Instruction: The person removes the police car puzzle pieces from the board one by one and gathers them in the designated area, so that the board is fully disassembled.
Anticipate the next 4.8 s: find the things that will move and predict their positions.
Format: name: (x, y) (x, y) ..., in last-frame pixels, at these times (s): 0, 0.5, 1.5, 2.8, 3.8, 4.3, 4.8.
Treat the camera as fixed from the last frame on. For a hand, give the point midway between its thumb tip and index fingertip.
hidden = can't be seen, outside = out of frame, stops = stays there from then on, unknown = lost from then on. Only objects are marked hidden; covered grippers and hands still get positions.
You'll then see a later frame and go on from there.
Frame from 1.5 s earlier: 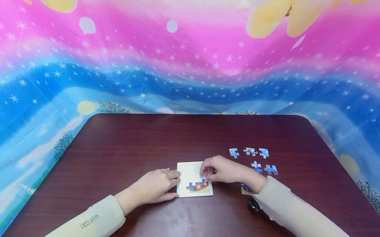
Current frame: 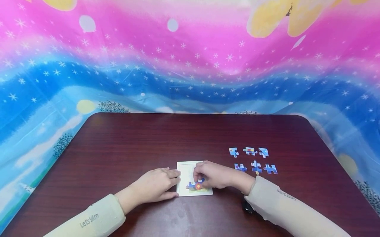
blue puzzle edge piece with orange light: (195, 186) (194, 186) (193, 188) (206, 179) (236, 174) (250, 173) (262, 175)
right hand: (201, 186) (199, 185) (199, 186) (211, 176) (241, 172) (255, 171) (267, 173)

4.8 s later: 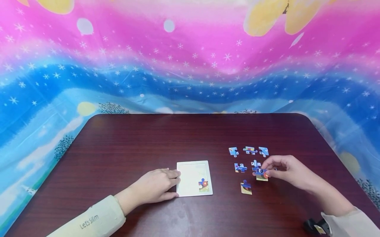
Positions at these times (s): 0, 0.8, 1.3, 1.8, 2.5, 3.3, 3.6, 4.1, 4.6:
blue puzzle edge piece with orange light: (261, 174) (267, 185) (266, 187) stops
right hand: (267, 172) (271, 182) (270, 183) (270, 183) (270, 179) (230, 171) (216, 174) (204, 179) (203, 184)

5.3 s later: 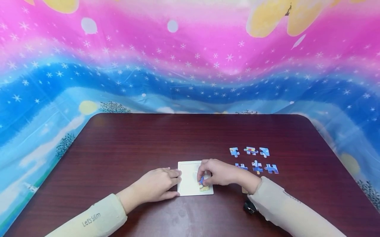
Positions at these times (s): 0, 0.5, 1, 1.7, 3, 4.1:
blue and yellow puzzle corner piece: (204, 184) (204, 184) (204, 182) (219, 177) (268, 173) (286, 186)
right hand: (203, 184) (202, 183) (202, 182) (217, 177) (268, 171) (286, 182)

